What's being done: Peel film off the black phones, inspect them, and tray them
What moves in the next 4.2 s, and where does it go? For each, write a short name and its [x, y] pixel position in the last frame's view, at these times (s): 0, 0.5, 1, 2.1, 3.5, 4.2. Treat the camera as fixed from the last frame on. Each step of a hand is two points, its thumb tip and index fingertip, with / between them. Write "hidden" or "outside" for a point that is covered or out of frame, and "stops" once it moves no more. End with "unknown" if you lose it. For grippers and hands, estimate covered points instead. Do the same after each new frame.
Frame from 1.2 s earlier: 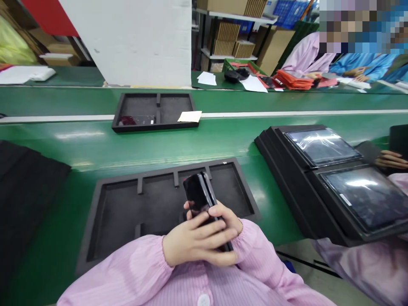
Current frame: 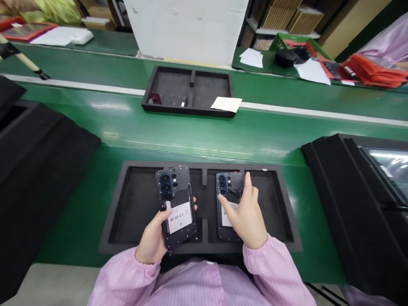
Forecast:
black phone: [177, 207] [181, 206] [181, 205] [188, 202] [186, 204] [187, 206]
left hand: [170, 204]/[189, 200] [165, 198]/[194, 199] [164, 197]/[194, 198] [170, 189]/[185, 185] [169, 192]/[182, 187] [178, 196]/[179, 189]
right hand: [222, 196]/[248, 172] [229, 192]/[243, 176] [229, 190]/[242, 176] [240, 191]/[235, 192] [244, 204]/[234, 194] [236, 195]/[234, 195]

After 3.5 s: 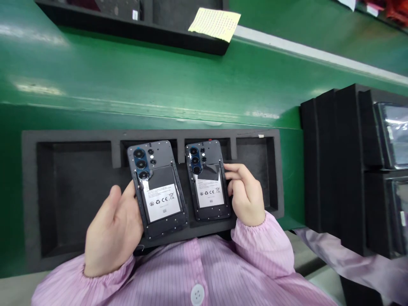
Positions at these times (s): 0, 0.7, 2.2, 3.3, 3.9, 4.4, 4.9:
black phone: [208, 180] [212, 182] [210, 187] [210, 187] [215, 187] stops
left hand: [125, 178]/[151, 165] [142, 182]/[148, 168] [145, 182]/[151, 174] [145, 188]/[156, 177] [142, 189]/[158, 179] [145, 190]/[158, 178] [138, 186]/[149, 171]
right hand: [234, 179]/[222, 168] [226, 174]/[223, 172] [225, 178]/[223, 179] [224, 178]/[221, 175] [225, 182]/[222, 171] [224, 179]/[224, 175] [230, 177]/[228, 175]

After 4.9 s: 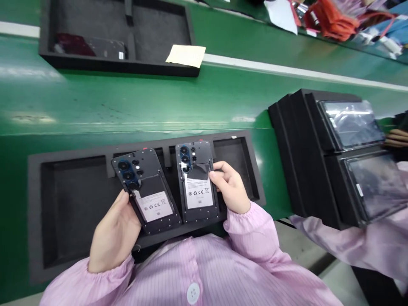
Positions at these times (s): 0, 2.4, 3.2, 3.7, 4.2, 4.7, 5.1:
black phone: [147, 190] [169, 206] [185, 182] [207, 175] [204, 178] [199, 179] [198, 178]
black phone: [198, 180] [161, 203] [179, 179] [217, 175] [233, 175] stops
black phone: hidden hidden [162, 211] [162, 211] [162, 211] [162, 211] [150, 191]
black foam tray: [156, 197] [263, 35] [245, 97] [262, 49] [256, 44] outside outside
left hand: [131, 188]/[140, 176] [179, 204]/[175, 201] [195, 184]/[185, 178] [225, 180]/[215, 175] [215, 173]/[217, 174] [194, 177]/[176, 154] [167, 182]/[140, 168]
right hand: [207, 171]/[209, 172] [298, 155]/[289, 158] [300, 170]/[289, 166] [312, 172]/[298, 168] [319, 175]/[302, 169] [288, 148]/[274, 147] [263, 144]/[256, 142]

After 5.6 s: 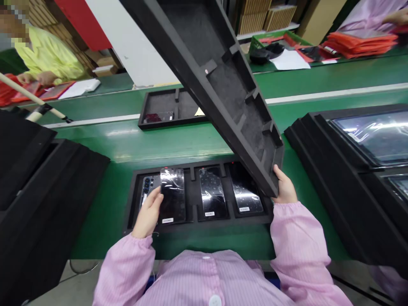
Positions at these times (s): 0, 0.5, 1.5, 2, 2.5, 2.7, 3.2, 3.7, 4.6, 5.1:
black foam tray: [217, 89] [211, 104] [212, 102] [203, 103] [189, 181] [197, 196] [193, 191] [192, 96] [186, 95] [183, 94]
left hand: [161, 194]/[163, 186] [156, 201]/[141, 193] [138, 201]/[135, 191] [204, 204]/[201, 186] [75, 216]/[110, 198] [128, 210]/[125, 203] [129, 192]/[127, 182] [128, 153]/[139, 151] [132, 153]/[142, 153] [132, 152]/[141, 153]
right hand: [271, 166]/[263, 163] [270, 165]/[264, 164] [272, 166]/[263, 163] [271, 165]/[264, 165] [269, 180]/[268, 177] [265, 189]/[267, 181] [278, 199]/[274, 188] [243, 96]/[245, 94] unknown

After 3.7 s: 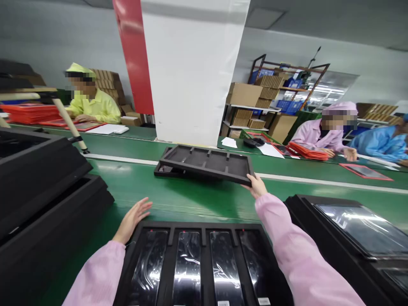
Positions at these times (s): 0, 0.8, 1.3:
black foam tray: [207, 163] [198, 158] [194, 156]

